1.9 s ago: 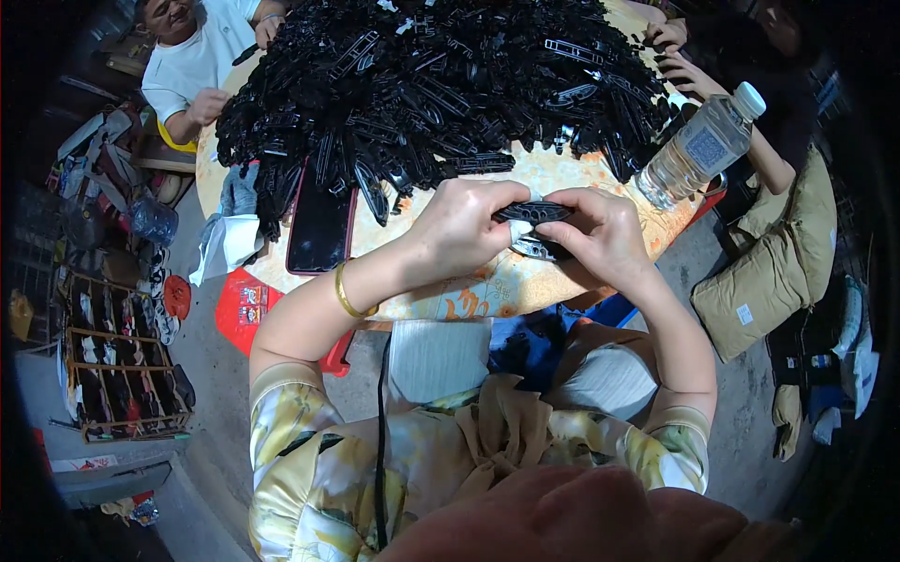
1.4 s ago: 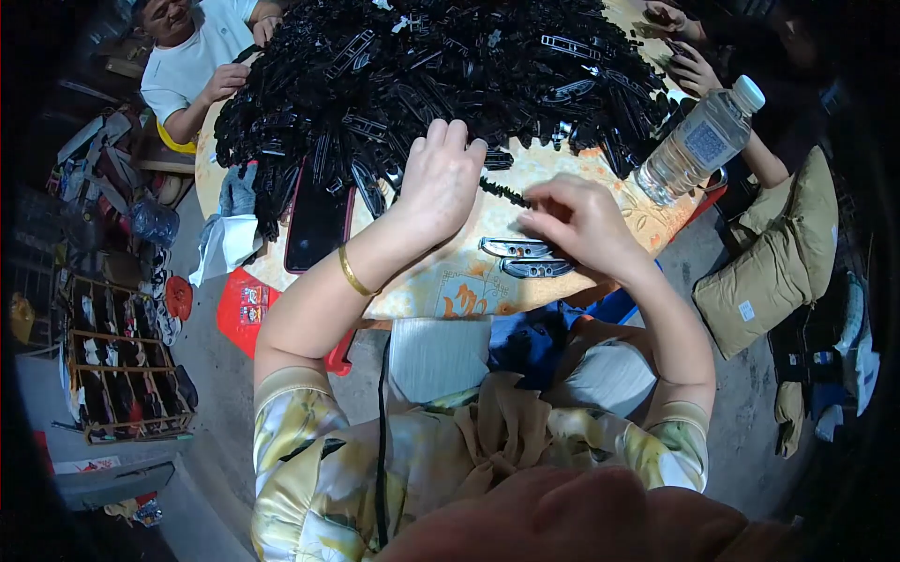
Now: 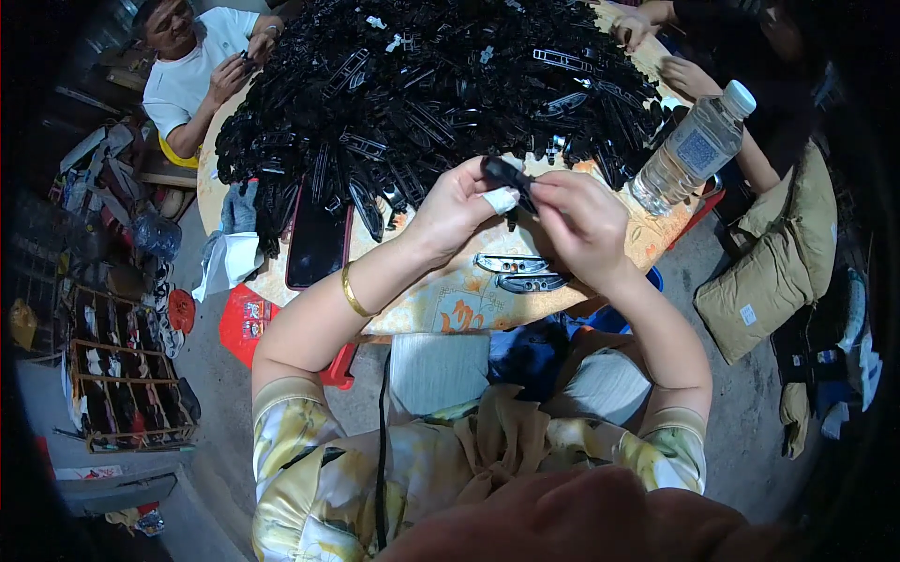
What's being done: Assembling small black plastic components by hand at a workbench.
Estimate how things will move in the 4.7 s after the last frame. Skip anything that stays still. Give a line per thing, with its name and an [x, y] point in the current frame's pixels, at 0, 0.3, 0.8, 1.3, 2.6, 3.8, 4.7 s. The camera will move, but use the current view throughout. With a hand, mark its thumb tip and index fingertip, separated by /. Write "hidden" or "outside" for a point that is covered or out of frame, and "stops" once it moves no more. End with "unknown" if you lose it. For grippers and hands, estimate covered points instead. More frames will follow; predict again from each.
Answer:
black hair clip: [510, 181] [514, 195] [512, 205] [528, 220] [524, 259] stops
black hair clip: hidden hidden hidden hidden [496, 194] [516, 195] [526, 241]
left hand: [513, 192]/[518, 169] [501, 177]/[522, 175] [518, 216]/[525, 210] [503, 219]/[521, 183] [509, 181]/[514, 167] [515, 201]/[519, 168] [450, 153]/[462, 123]
right hand: [542, 202]/[541, 191] [550, 214]/[543, 201] [538, 226]/[535, 196] [546, 234]/[550, 223] [537, 201]/[548, 195] [536, 211]/[541, 183] [519, 152]/[529, 105]

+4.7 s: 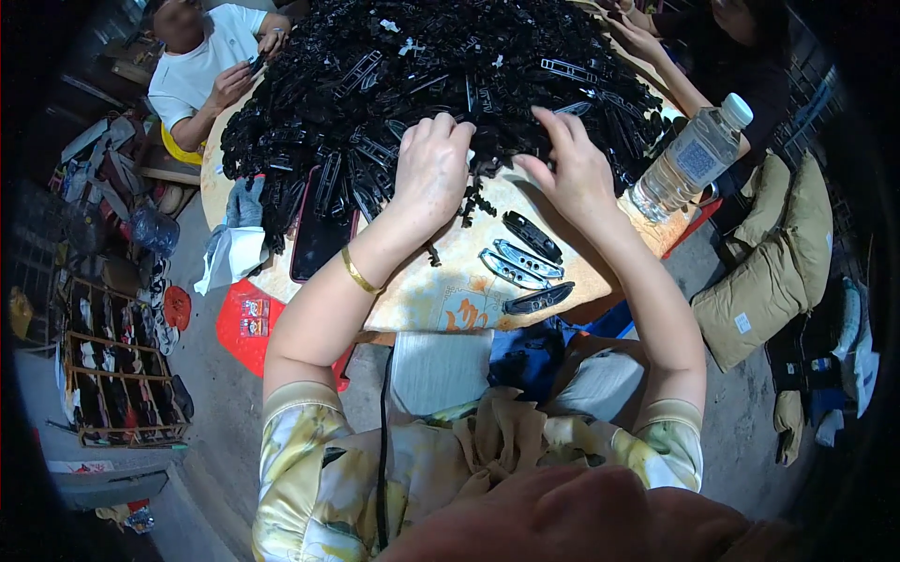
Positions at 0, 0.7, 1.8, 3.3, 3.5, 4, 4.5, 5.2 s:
black hair clip: hidden [452, 125] [518, 191] [519, 217] [521, 215] [552, 220] [543, 258] [543, 258]
left hand: [456, 157]/[469, 128] [467, 137]/[463, 123] [523, 208]/[528, 184] [520, 228]/[529, 218] [517, 232]/[524, 211] [497, 187]/[513, 153] [471, 185]/[486, 162] [510, 180]/[513, 161]
right hand: [524, 157]/[535, 112] [533, 178]/[533, 151] [554, 206]/[553, 188] [549, 233]/[547, 217] [540, 232]/[545, 197] [568, 233]/[568, 215] [556, 197]/[566, 189] [549, 201]/[553, 191]

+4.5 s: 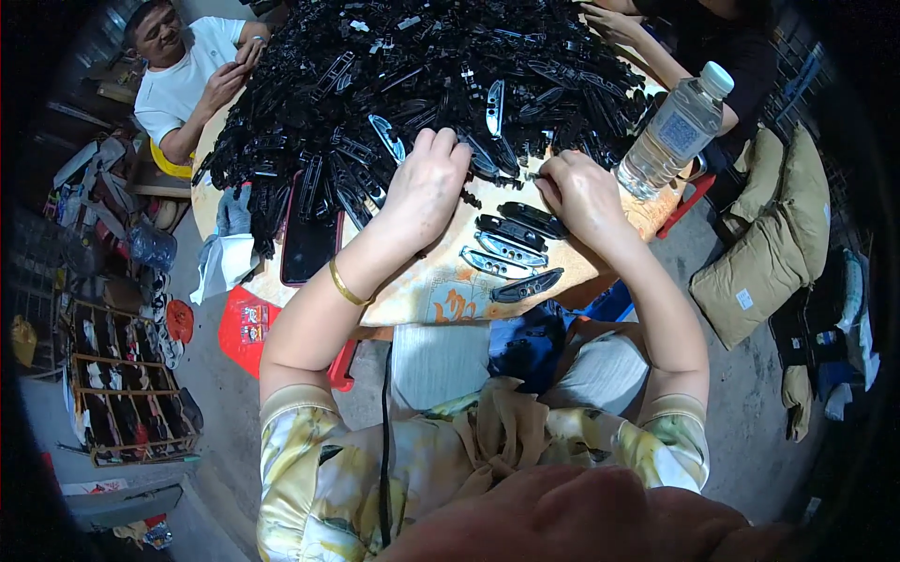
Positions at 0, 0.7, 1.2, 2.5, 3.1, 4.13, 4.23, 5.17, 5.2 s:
black hair clip: hidden [490, 161] [489, 170] [538, 232] stops
black hair clip: hidden hidden hidden [463, 132] [491, 165] [512, 185] [527, 203] [525, 214] [525, 214]
left hand: [453, 175]/[465, 151] [489, 167]/[492, 148] [497, 180]/[496, 152] [472, 142]/[457, 126] [498, 179]/[501, 152] [508, 204]/[513, 180] [515, 215]/[521, 191] [507, 198]/[508, 170] [507, 201]/[509, 172]
right hand: [539, 181]/[549, 172] [530, 185]/[532, 174] [525, 199]/[520, 187] [531, 181]/[541, 173] [533, 185]/[529, 171] [525, 195]/[527, 183] [532, 165]/[538, 153] [523, 162]/[525, 141] [521, 162]/[522, 141]

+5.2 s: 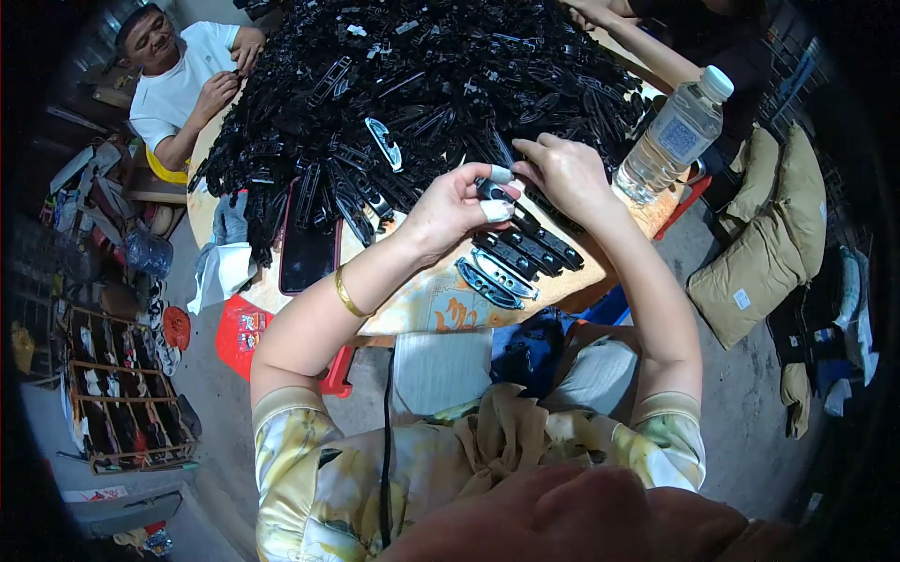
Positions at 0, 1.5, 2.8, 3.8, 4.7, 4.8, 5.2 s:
black hair clip: [494, 190] [511, 206] [545, 250] stops
black hair clip: hidden hidden hidden [501, 188] [541, 207] [542, 214] [562, 226]
left hand: [508, 207]/[509, 178] [509, 219]/[507, 183] [460, 162]/[475, 131] [506, 200]/[508, 175] [433, 229]/[430, 149] [402, 256]/[404, 173] [458, 216]/[456, 162]
right hand: [521, 168]/[521, 146] [522, 227]/[522, 193] [539, 182]/[536, 166] [536, 201]/[532, 190] [560, 210]/[555, 198] [557, 213]/[556, 205] [500, 215]/[504, 184]

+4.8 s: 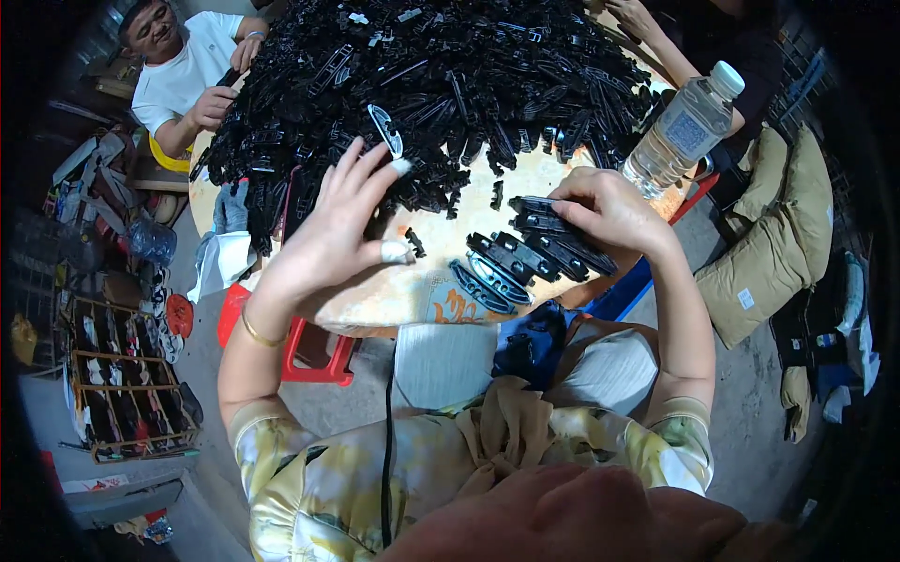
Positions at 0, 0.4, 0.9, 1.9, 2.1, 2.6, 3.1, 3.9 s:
black hair clip: [543, 207] [563, 219] [588, 235] stops
black hair clip: hidden hidden [484, 171] [490, 160] [494, 165] [495, 197] [500, 194] [542, 226]
left hand: [400, 247]/[402, 163] [458, 207]/[456, 152] [475, 186]/[486, 145] [498, 177]/[496, 146] [499, 180]/[498, 149] [486, 166]/[506, 164] [505, 213]/[513, 187] [435, 194]/[457, 164]
right hand: [558, 206]/[558, 197] [500, 206]/[504, 175] [562, 194]/[564, 179] [529, 179]/[534, 172] [528, 186]/[528, 176] [526, 209]/[520, 192] [523, 211]/[524, 179] [554, 213]/[561, 206]

